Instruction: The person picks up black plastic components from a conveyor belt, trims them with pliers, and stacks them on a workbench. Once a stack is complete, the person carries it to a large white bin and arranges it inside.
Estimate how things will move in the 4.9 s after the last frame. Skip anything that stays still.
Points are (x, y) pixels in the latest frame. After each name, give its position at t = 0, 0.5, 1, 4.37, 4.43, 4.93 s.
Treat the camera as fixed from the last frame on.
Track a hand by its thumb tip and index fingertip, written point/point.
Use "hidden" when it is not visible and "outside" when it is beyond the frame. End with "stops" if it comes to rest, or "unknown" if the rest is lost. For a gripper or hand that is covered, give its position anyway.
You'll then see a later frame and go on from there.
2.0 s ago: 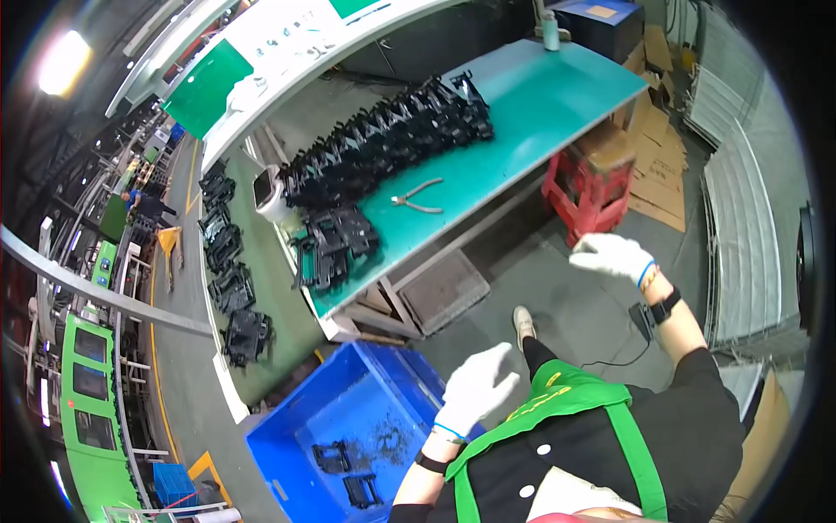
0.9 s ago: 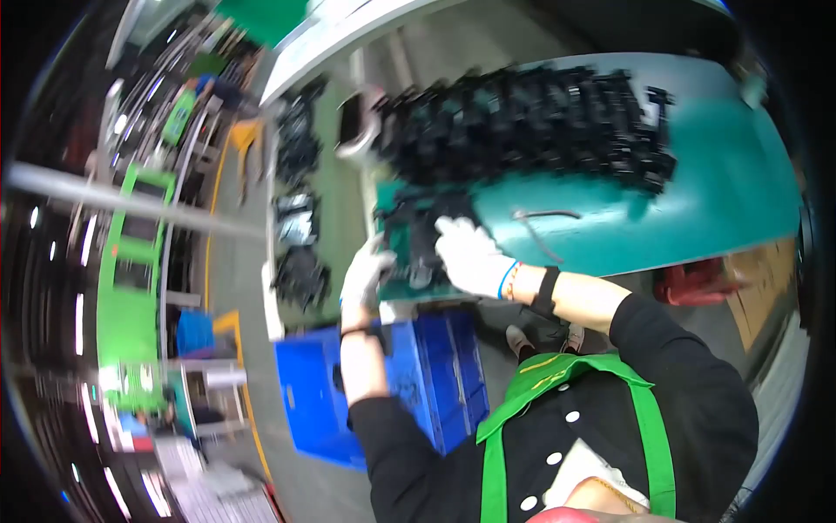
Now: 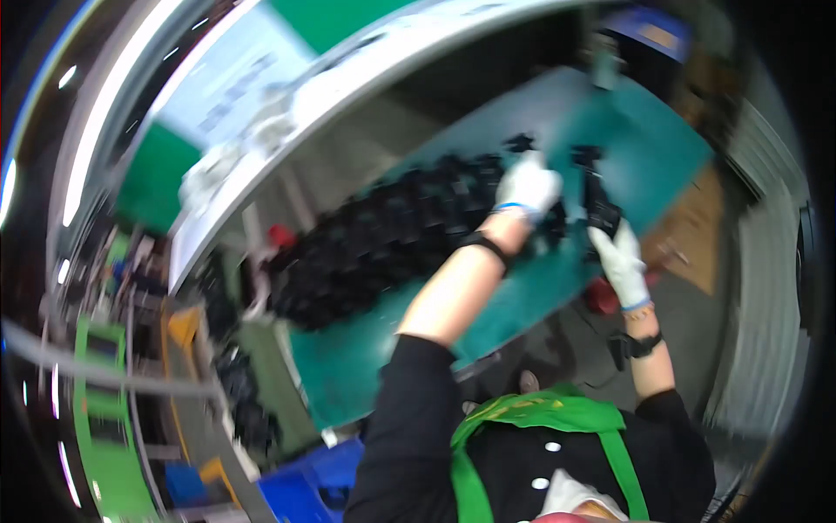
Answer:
black plastic frame: (596, 196) (545, 171) (551, 166) hidden hidden hidden
black plastic frame: (541, 194) (502, 189) (502, 189) hidden hidden hidden
black plastic frame: (257, 428) (257, 428) (257, 428) (281, 420) (289, 410) (321, 375)
black plastic frame: (253, 430) (253, 430) (253, 430) (282, 430) (289, 421) (301, 380)
left hand: (551, 174)/(546, 165) (518, 241)/(512, 232) (446, 384)/(438, 369) (304, 432)/(304, 431) (311, 423)/(310, 423) (324, 394)/(327, 388)
right hand: (596, 228)/(601, 212) (568, 213)/(567, 182) (572, 190)/(572, 161) unknown

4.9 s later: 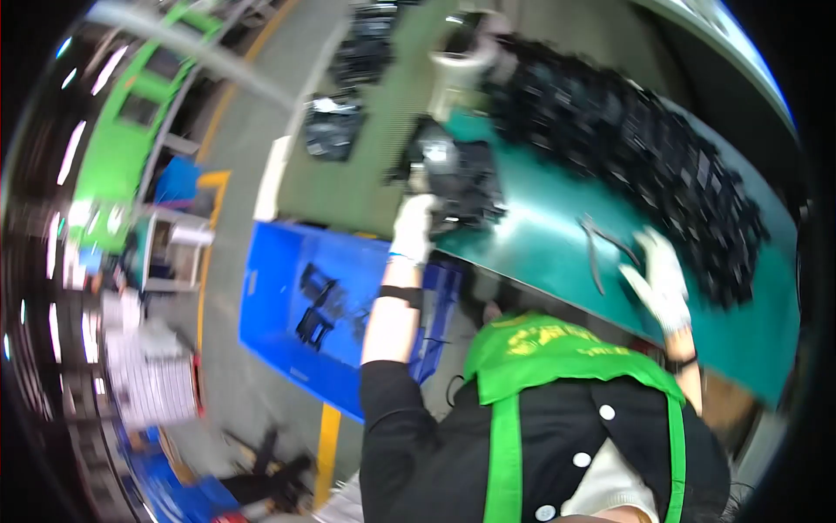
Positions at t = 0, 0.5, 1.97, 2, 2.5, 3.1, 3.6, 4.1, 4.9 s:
metal cutting pliers: (601, 245) (601, 245) (626, 278) (626, 278) (643, 260) (647, 219) (670, 282) (655, 285) (660, 273)
black plastic frame: (464, 183) (487, 181) (585, 254) (584, 254) (594, 246) (622, 231) (634, 252) (622, 255) (620, 254)
black plastic frame: (431, 167) (442, 168) (494, 179) stops
left hand: (436, 200)/(441, 195) (427, 191)/(443, 188) (545, 229)/(544, 219) (544, 229)/(544, 219) (555, 235)/(557, 225) (601, 243)/(594, 225) (624, 282)/(618, 239) (614, 287)/(619, 243) (616, 292)/(623, 252)
right hand: (628, 272)/(642, 236) (611, 292)/(633, 241) (641, 291)/(644, 266) (642, 291)/(643, 266) (646, 294)/(650, 273) (647, 242)/(658, 219) (645, 303)/(649, 302) (634, 283)/(629, 298) (622, 294)/(634, 277)

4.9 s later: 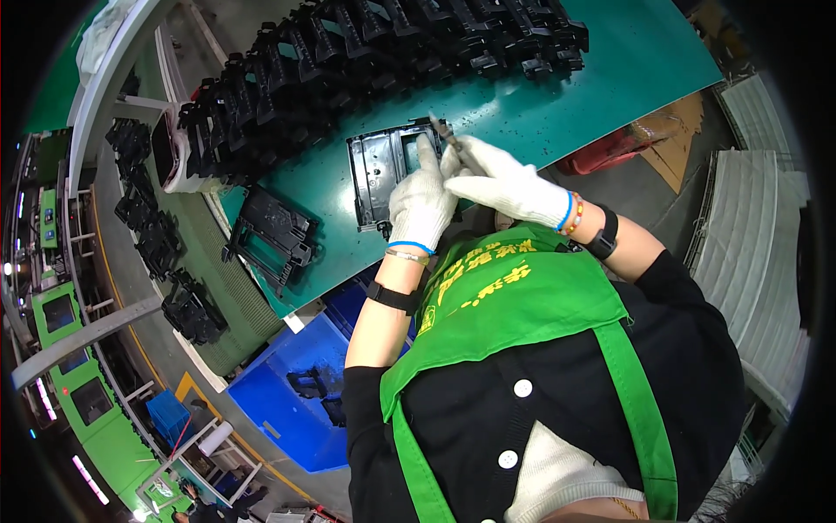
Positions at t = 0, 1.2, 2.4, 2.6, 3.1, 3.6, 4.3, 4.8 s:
metal cutting pliers: (447, 136) hidden hidden hidden hidden hidden (334, 239) (462, 119)
black plastic frame: (392, 174) (586, 148) (599, 35) (591, 26) hidden hidden hidden hidden
black plastic frame: (272, 238) (377, 211) hidden hidden hidden hidden hidden hidden
black plastic frame: (195, 310) (195, 310) (195, 310) (195, 310) (191, 339) (188, 338) (290, 327) (419, 191)
black plastic frame: (191, 312) (191, 312) (191, 312) (191, 312) (188, 344) (186, 341) (262, 334) (300, 251)
left hand: (453, 179)/(424, 145) (362, 266)/(353, 196) (313, 193)/(290, 183) (240, 312)/(228, 315) (234, 311)/(221, 308) (212, 315)/(197, 317) (269, 272)/(285, 267) (281, 207)/(277, 212)
right hand: (444, 187)/(442, 160) (610, 212)/(613, 188) (628, 71)/(630, 48) (627, 56)/(638, 40) (667, 107)/(673, 96) (578, 143)/(588, 116) (340, 282)/(323, 241) (452, 146)/(438, 122)

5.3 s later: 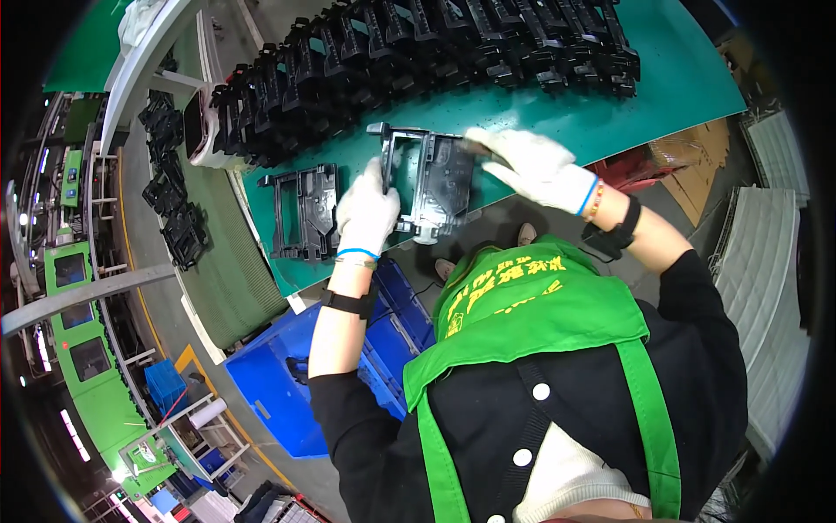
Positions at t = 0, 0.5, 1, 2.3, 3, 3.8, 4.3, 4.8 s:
metal cutting pliers: (477, 148) (464, 118) (452, 118) (482, 124) (468, 169) (421, 195) (502, 135) (752, 186)
black plastic frame: (426, 182) (416, 195) (408, 198) (408, 178) (423, 184) (436, 150) (482, 152) (726, 133)
black plastic frame: (303, 213) (303, 213) (303, 213) (303, 213) (303, 213) (303, 213) (303, 213) (679, 104)
left hand: (390, 189)/(375, 160) (370, 179)/(387, 147) (365, 181)/(385, 146) (389, 197)/(380, 180) (403, 188)/(398, 179) (394, 177)/(388, 166) (299, 233)/(282, 197) (652, 105)/(662, 77)
right hand: (487, 161)/(471, 127) (487, 125)/(453, 104) (478, 115)/(442, 108) (489, 152)/(476, 119) (492, 169)/(484, 153) (460, 202)/(434, 182) (540, 204)/(524, 184) (703, 181)/(714, 172)

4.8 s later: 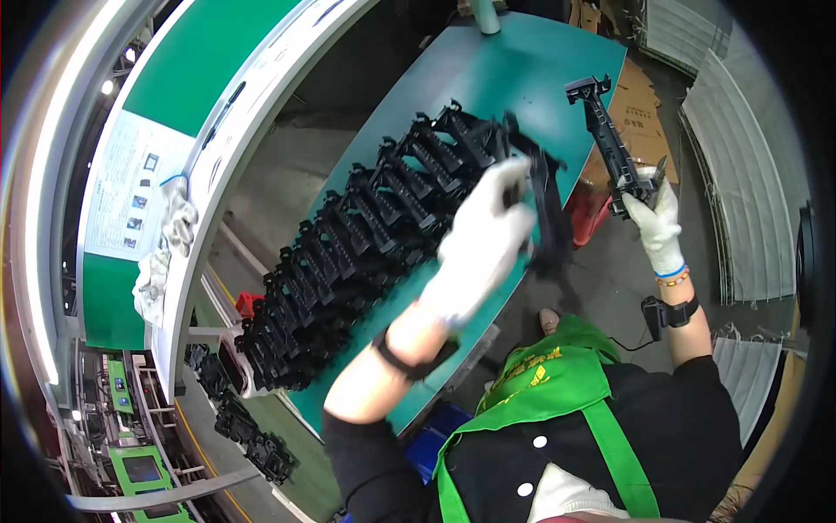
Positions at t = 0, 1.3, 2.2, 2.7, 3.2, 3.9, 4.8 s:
metal cutting pliers: (657, 174) (477, 275) (416, 337) stops
black plastic frame: (609, 144) (515, 124) (515, 124) (515, 124) hidden hidden hidden
black plastic frame: (538, 196) (491, 137) (491, 137) (491, 137) hidden hidden hidden
stack of black plastic frames: hidden (470, 154) (470, 154) (470, 154) (470, 154) (474, 146) (456, 164)
left hand: (521, 218)/(520, 170) (477, 289)/(447, 248) (431, 230)/(399, 194) (447, 200)/(411, 168) (421, 149)/(387, 146) (445, 171)/(407, 173) (431, 194)/(399, 176)
right hand: (624, 200)/(628, 181) (491, 278)/(478, 274) (547, 175)/(545, 168) (509, 107)/(522, 88) (475, 128)/(504, 109) (480, 123)/(507, 113) (476, 121)/(505, 106)

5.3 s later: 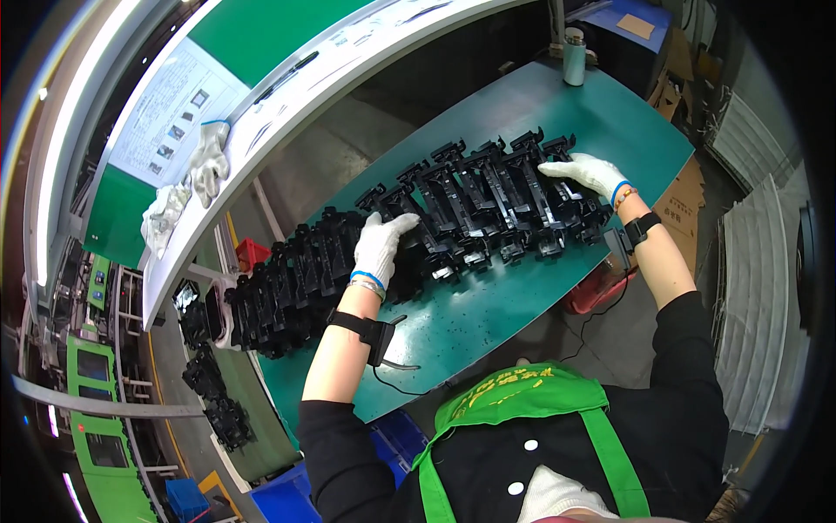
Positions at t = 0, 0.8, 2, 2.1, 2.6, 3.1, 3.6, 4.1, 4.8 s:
stack of black plastic frames: (483, 207) (499, 206) (509, 194) (511, 191) (509, 190) (526, 238) (551, 428) outside outside
left hand: (410, 216)/(395, 216) (418, 213)/(384, 191) (456, 192)/(459, 196) (452, 192)/(454, 196) (458, 192)/(463, 196) (467, 258)/(464, 250) (493, 403)/(501, 372) (580, 516)/(596, 500) outside
right hand: (543, 171)/(574, 162) (545, 172)/(568, 172) (541, 175)/(555, 184) (547, 168)/(556, 185) (538, 173)/(544, 184) (564, 238)/(580, 210) (565, 443)/(609, 414) outside outside

